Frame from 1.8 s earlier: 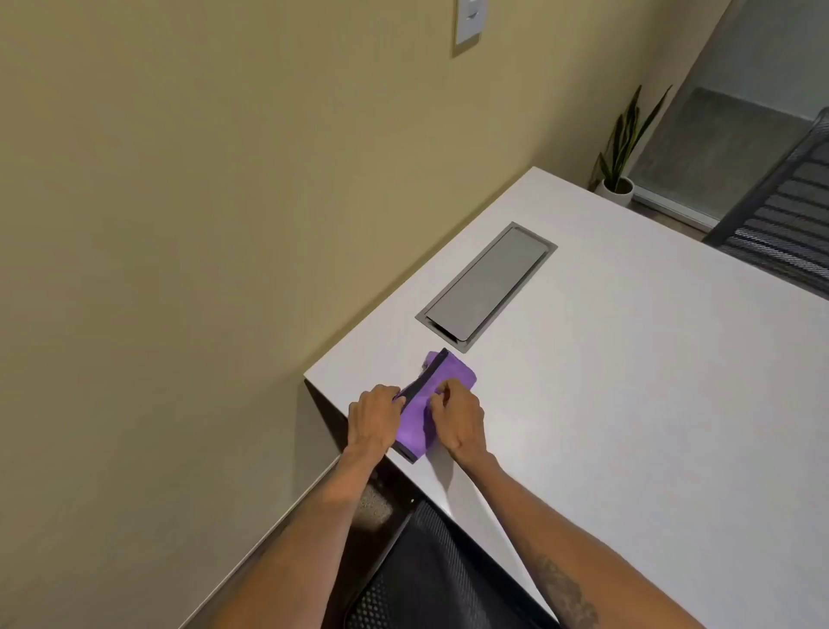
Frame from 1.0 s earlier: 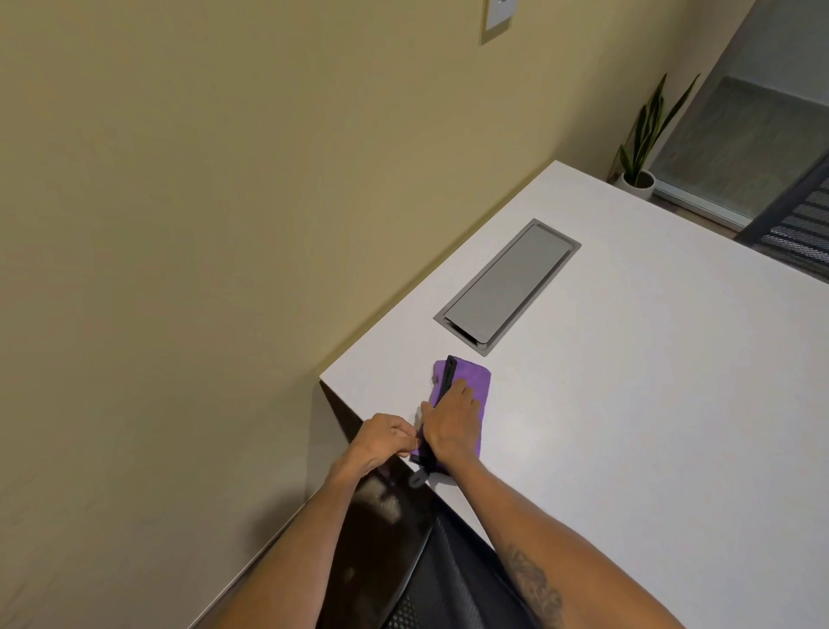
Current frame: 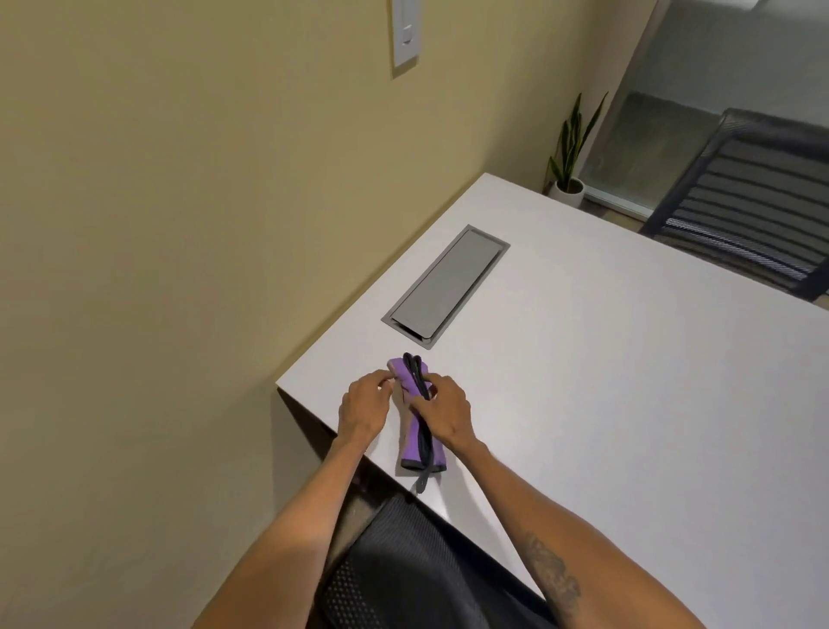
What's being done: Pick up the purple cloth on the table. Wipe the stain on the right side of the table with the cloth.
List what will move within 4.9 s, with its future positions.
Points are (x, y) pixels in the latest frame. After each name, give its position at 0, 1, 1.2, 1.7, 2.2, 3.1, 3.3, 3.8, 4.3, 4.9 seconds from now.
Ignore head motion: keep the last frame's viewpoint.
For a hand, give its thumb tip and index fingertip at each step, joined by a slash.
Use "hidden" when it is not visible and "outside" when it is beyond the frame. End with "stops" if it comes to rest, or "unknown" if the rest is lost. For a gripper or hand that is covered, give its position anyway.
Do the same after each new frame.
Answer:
purple cloth with black trim: (418, 414) outside outside outside outside outside outside outside outside outside
left hand: (386, 381)/(389, 374) (778, 575)/(754, 556) outside outside outside/(807, 609) (774, 619)/(770, 571) (767, 616)/(768, 573) (757, 604)/(764, 567) (760, 608)/(756, 564) (767, 612)/(759, 568)
right hand: (408, 392)/(419, 382) outside outside outside outside outside outside outside outside outside

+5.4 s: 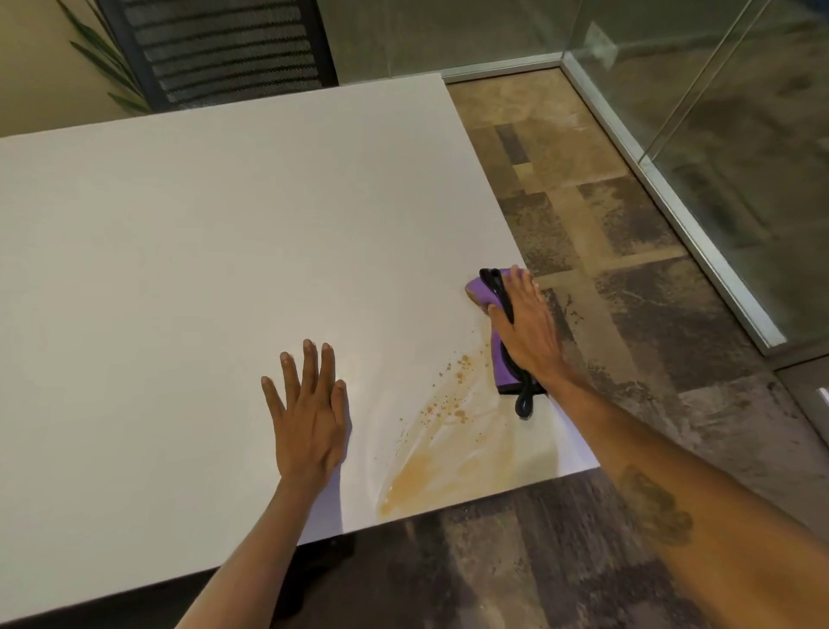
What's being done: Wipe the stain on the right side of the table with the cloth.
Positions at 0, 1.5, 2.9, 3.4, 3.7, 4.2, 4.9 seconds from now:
purple cloth with black trim: (510, 332) (470, 377) (450, 494) (446, 443) (412, 481) (403, 525) (494, 501)
left hand: (334, 383)/(320, 349) (325, 416)/(321, 378) (309, 423)/(299, 388) (308, 419)/(300, 386) (307, 422)/(301, 386) (306, 423)/(299, 388) (314, 426)/(307, 392)
right hand: (493, 303)/(511, 271) (450, 363)/(447, 324) (439, 486)/(414, 444) (428, 429)/(414, 380) (387, 477)/(361, 433) (371, 545)/(331, 520) (472, 529)/(447, 532)

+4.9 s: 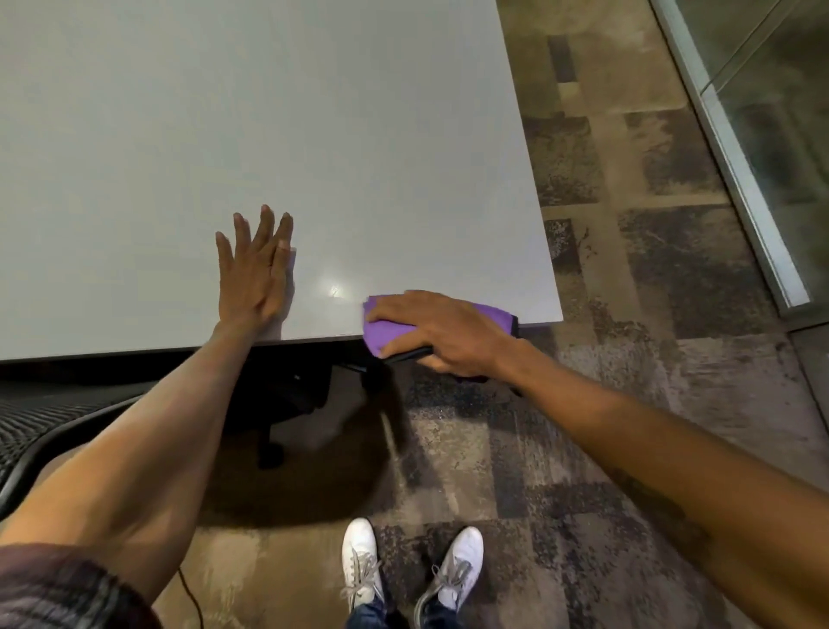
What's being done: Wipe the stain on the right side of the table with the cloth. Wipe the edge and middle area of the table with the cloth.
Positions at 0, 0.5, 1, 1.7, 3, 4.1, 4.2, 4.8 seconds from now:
purple cloth with black trim: (438, 333) (460, 327) (373, 333) (504, 325) (557, 278) (519, 159) (520, 176) (524, 252)
right hand: (413, 355)/(388, 351) (424, 362)/(395, 350) (354, 365)/(320, 352) (490, 356)/(456, 345) (575, 238)/(562, 231) (548, 126)/(547, 128) (553, 147)/(556, 141) (555, 216)/(578, 205)

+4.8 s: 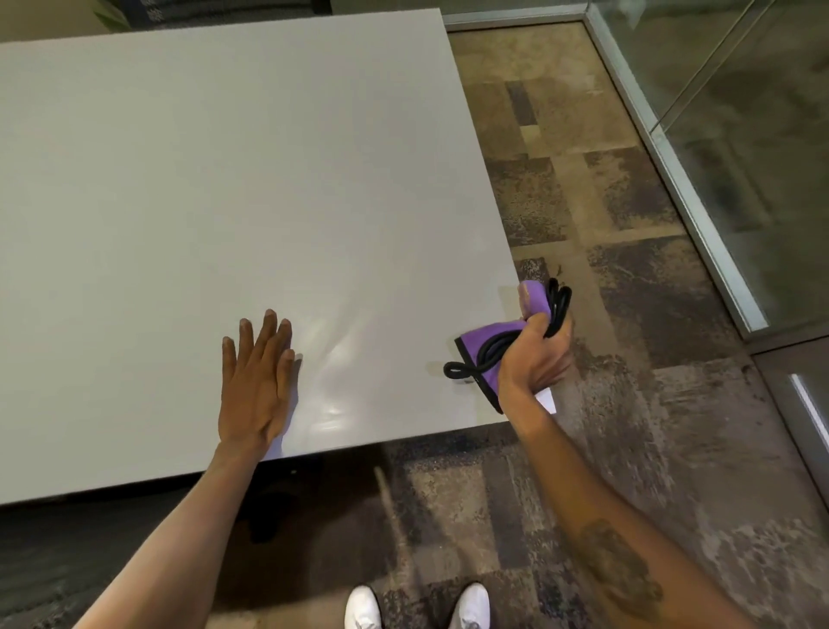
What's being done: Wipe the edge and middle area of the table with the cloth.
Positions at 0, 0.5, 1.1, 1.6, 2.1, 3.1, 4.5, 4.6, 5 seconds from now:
purple cloth with black trim: (513, 345) (481, 246) (440, 253) (409, 361) (485, 378) (362, 373) (419, 293) (403, 303) (344, 402)
left hand: (282, 352)/(279, 323) (282, 349)/(280, 321) (276, 348)/(274, 320) (273, 350)/(265, 320) (251, 360)/(238, 330) (246, 360)/(237, 330) stops
right hand: (540, 315)/(560, 298) (502, 220)/(521, 203) (432, 230)/(416, 203) (397, 338)/(383, 341) (488, 346)/(479, 319) (344, 345)/(323, 325) (417, 260)/(409, 258) (391, 274)/(381, 270) (315, 382)/(295, 378)

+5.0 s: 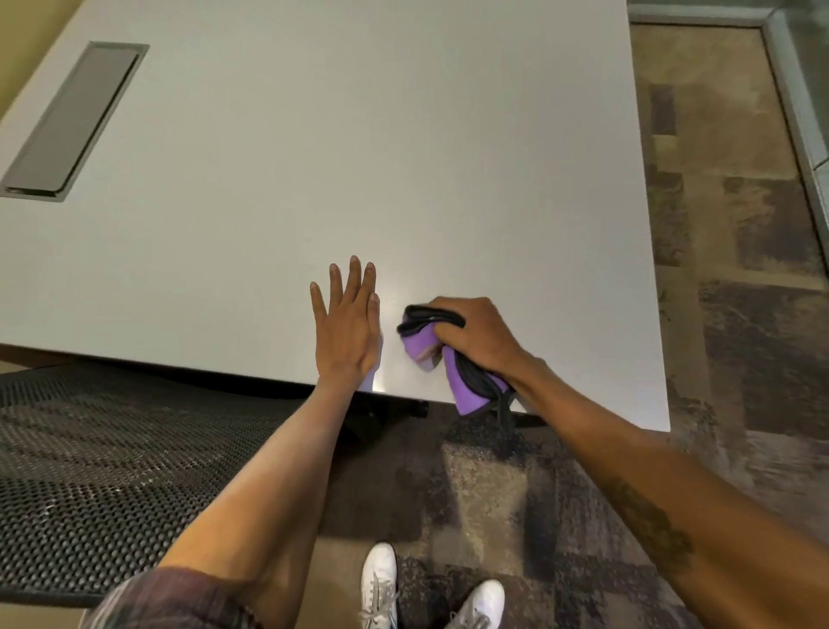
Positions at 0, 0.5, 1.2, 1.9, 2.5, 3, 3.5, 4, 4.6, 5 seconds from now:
purple cloth with black trim: (456, 358) (443, 430) (622, 464) (626, 390) (626, 350) (630, 265) (613, 204) (565, 220) (444, 300) (408, 370)
left hand: (369, 296)/(363, 265) (370, 295)/(363, 268) (373, 298)/(366, 271) (367, 288)/(367, 282) (373, 283)/(371, 269) (388, 284)/(381, 256) (383, 279)/(382, 254) (372, 285)/(378, 254) (348, 293)/(360, 254) (356, 307)/(358, 257)
right hand: (435, 331)/(414, 324) (405, 396)/(401, 404) (609, 415)/(585, 409) (667, 376)/(693, 353) (668, 325)/(674, 307) (669, 233)/(670, 222) (641, 170)/(639, 157) (565, 192)/(552, 182) (432, 268)/(421, 268) (391, 339)/(380, 346)

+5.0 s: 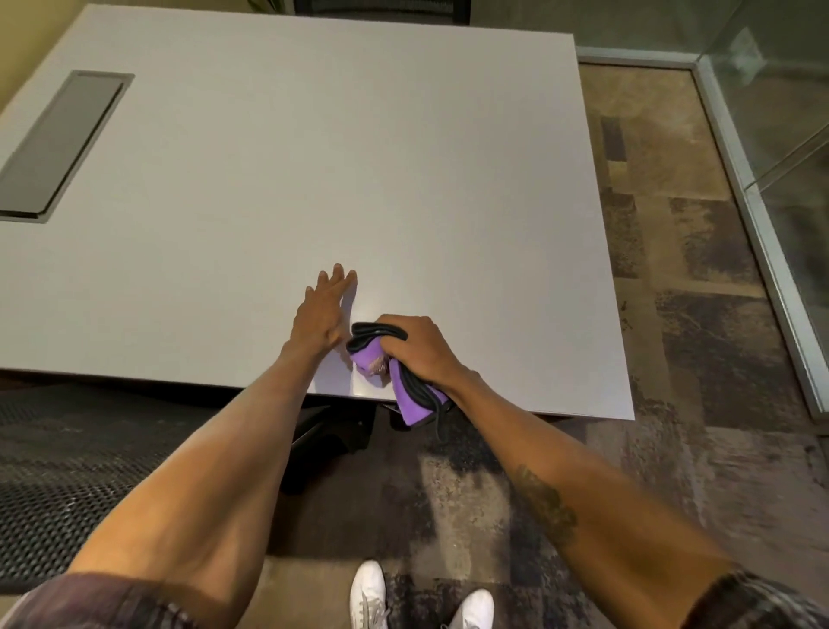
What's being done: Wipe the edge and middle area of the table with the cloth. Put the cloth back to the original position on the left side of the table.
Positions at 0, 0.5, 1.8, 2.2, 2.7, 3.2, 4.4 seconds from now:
purple cloth with black trim: (399, 372) (407, 440) (511, 304) (451, 320) (310, 266) (99, 207) outside
left hand: (345, 318)/(346, 271) (323, 333)/(343, 312) (533, 363)/(478, 325) (428, 289)/(406, 266) (268, 222)/(257, 207) (49, 163)/(61, 165) outside
right hand: (382, 344)/(373, 350) (388, 399)/(377, 407) (516, 305)/(528, 292) (532, 278)/(513, 272) (363, 265)/(377, 291) (135, 222)/(134, 202) outside

